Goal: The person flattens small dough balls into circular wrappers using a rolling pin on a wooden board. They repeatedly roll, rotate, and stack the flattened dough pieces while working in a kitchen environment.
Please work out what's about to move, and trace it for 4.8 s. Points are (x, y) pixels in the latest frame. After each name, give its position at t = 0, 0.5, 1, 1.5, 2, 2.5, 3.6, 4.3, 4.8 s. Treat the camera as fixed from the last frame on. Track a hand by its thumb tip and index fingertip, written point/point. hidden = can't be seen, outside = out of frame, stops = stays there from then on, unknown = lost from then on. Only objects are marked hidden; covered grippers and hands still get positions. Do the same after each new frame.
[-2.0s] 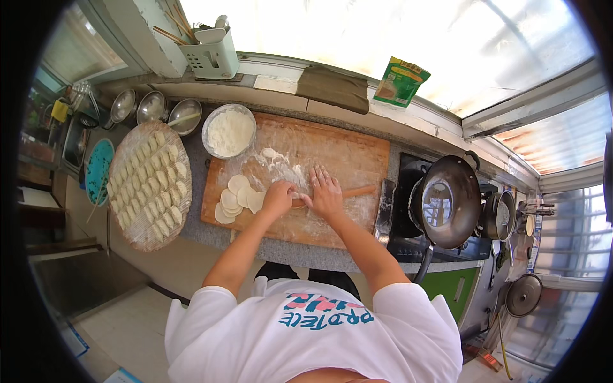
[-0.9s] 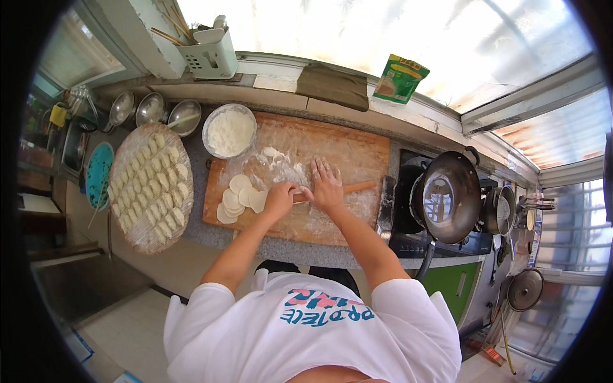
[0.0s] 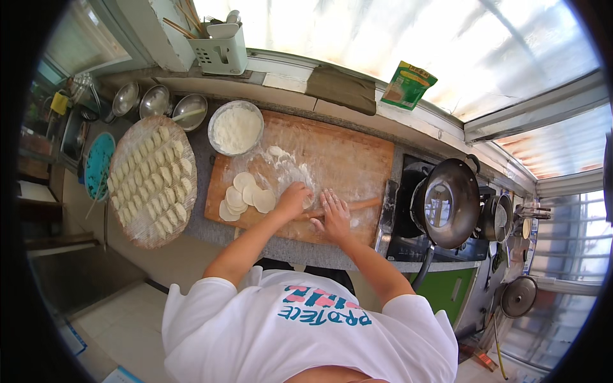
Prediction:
left hand: (306, 199)/(310, 197) (306, 203)/(308, 202) (306, 202)/(308, 198) (305, 203)/(307, 201) (301, 198)/(303, 196) (297, 196)/(296, 190) (300, 201)/(303, 198) (303, 199)/(306, 197) (304, 204)/(309, 202)

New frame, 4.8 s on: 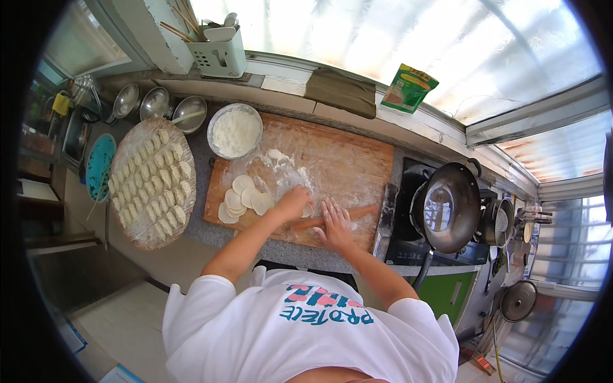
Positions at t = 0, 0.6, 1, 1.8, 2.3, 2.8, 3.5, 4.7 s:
wooden rolling pin: (335, 217) (334, 212) (334, 218) (332, 205) (333, 221) (334, 212) (333, 221) (334, 223)
round dough wrapper: (306, 208) (308, 207) (306, 209) (307, 205) (306, 212) (306, 206) (306, 211) (265, 199)
left hand: (304, 206)/(308, 205) (307, 209)/(308, 207) (303, 208)/(308, 207) (305, 202)/(304, 199) (301, 206)/(305, 205) (301, 204)/(301, 202) (305, 203)/(304, 200) (277, 172)/(275, 162)
right hand: (315, 230)/(324, 203) (312, 221)/(323, 194) (314, 233)/(324, 205) (310, 207)/(321, 180) (321, 231)/(323, 218) (312, 219)/(320, 197) (313, 234)/(322, 209) (315, 235)/(321, 213)

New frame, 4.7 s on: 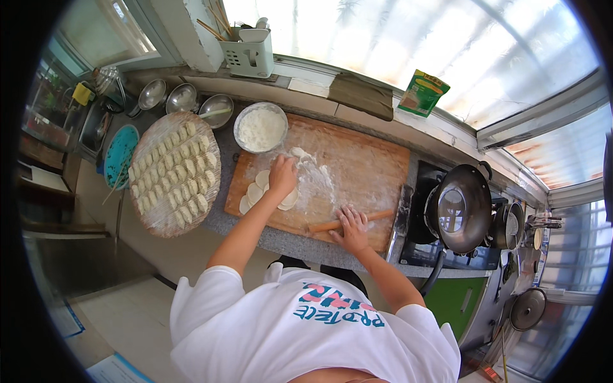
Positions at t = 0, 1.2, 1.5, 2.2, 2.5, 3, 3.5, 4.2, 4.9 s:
wooden rolling pin: (351, 221) (348, 224) (348, 222) (350, 223) (349, 222) (354, 213) (354, 218) (352, 195) (354, 202)
small piece of dough: (298, 151) hidden hidden (327, 192) (328, 193) (326, 207) (324, 208) (328, 181) (327, 194)
left hand: (296, 171)/(294, 162) (350, 204)/(351, 177) (346, 190)/(344, 165) (315, 201)/(317, 193) (322, 189)/(322, 183) (324, 205)/(328, 201) (321, 210)/(319, 201) (324, 190)/(326, 176) (325, 197)/(325, 194)
right hand: (332, 233)/(338, 212) (326, 237)/(336, 218) (327, 233)/(330, 217) (330, 234)/(331, 220) (330, 234)/(331, 220) (333, 225)/(338, 205) (334, 230)/(338, 208) (330, 185)/(338, 172) (328, 206)/(337, 185)

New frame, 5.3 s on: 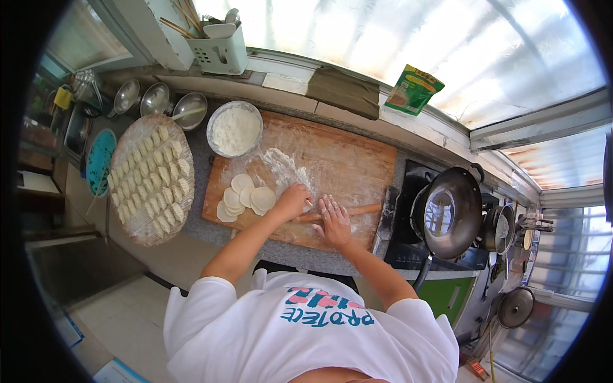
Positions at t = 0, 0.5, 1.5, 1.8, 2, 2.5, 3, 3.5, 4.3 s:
wooden rolling pin: (338, 213) (338, 214) (336, 211) (335, 196) (335, 209) (335, 209) (334, 201) (334, 194) (334, 208)
small piece of dough: (307, 204) (307, 202) (303, 205) (301, 201) (300, 205) (302, 205) (302, 199) (301, 191) (306, 201)
left hand: (306, 202)/(309, 199) (306, 201)/(309, 198) (301, 204)/(304, 202) (298, 196)/(302, 194) (301, 202)/(303, 200) (301, 202)/(304, 200) (300, 198)/(301, 195) (297, 189)/(298, 187) (307, 200)/(312, 197)
right hand: (311, 224)/(322, 197) (311, 225)/(324, 198) (311, 222)/(323, 193) (306, 196)/(320, 168) (311, 221)/(322, 194) (310, 220)/(323, 192) (307, 208)/(320, 180) (305, 194)/(318, 167) (309, 218)/(321, 190)

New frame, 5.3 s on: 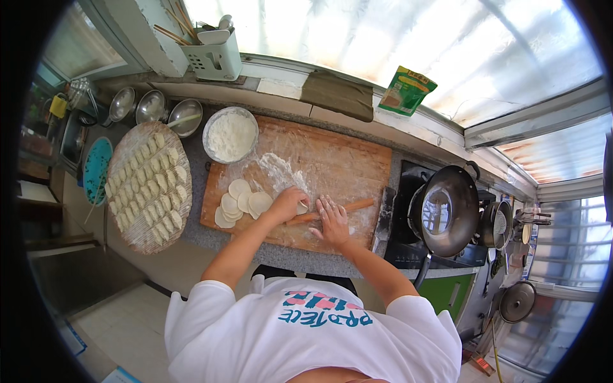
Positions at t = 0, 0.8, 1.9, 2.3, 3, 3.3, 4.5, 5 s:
wooden rolling pin: (330, 212) (330, 197) (332, 211) (330, 209) (333, 214) (328, 198) (328, 211) (345, 170)
left hand: (302, 203)/(306, 201) (298, 195)/(298, 190) (303, 202)/(307, 200) (298, 200)/(301, 197) (302, 204)/(304, 202) (301, 195)/(306, 189) (298, 216)/(302, 207) (292, 213)/(297, 208)
right hand: (308, 226)/(318, 197) (303, 198)/(313, 170) (311, 221)/(320, 203) (310, 219)/(320, 201) (312, 227)/(320, 208) (304, 199)/(315, 179) (322, 218)/(323, 209) (333, 169)/(333, 160)

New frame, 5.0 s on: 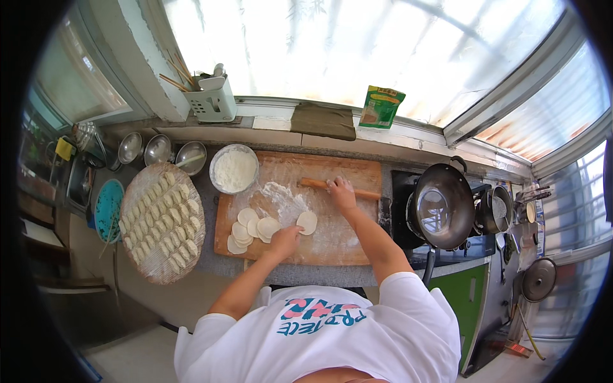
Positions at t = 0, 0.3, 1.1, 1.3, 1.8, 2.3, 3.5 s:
wooden rolling pin: (341, 190) (335, 177) (336, 166) stops
small piece of dough: (306, 222) (306, 224) (308, 225) (300, 230) (304, 235) (304, 244) (282, 239)
left hand: (298, 235)/(302, 230) (296, 239)/(301, 234) (289, 233)/(292, 223) (292, 228)/(295, 224) (294, 226)/(305, 224) (293, 234)/(304, 228) (270, 236)/(280, 228)
right hand: (330, 191)/(328, 182) (322, 182)/(322, 172) (315, 218)/(317, 215) (312, 225)/(311, 223) (303, 233)/(305, 227) (324, 230)/(325, 221) (304, 230)/(303, 214)

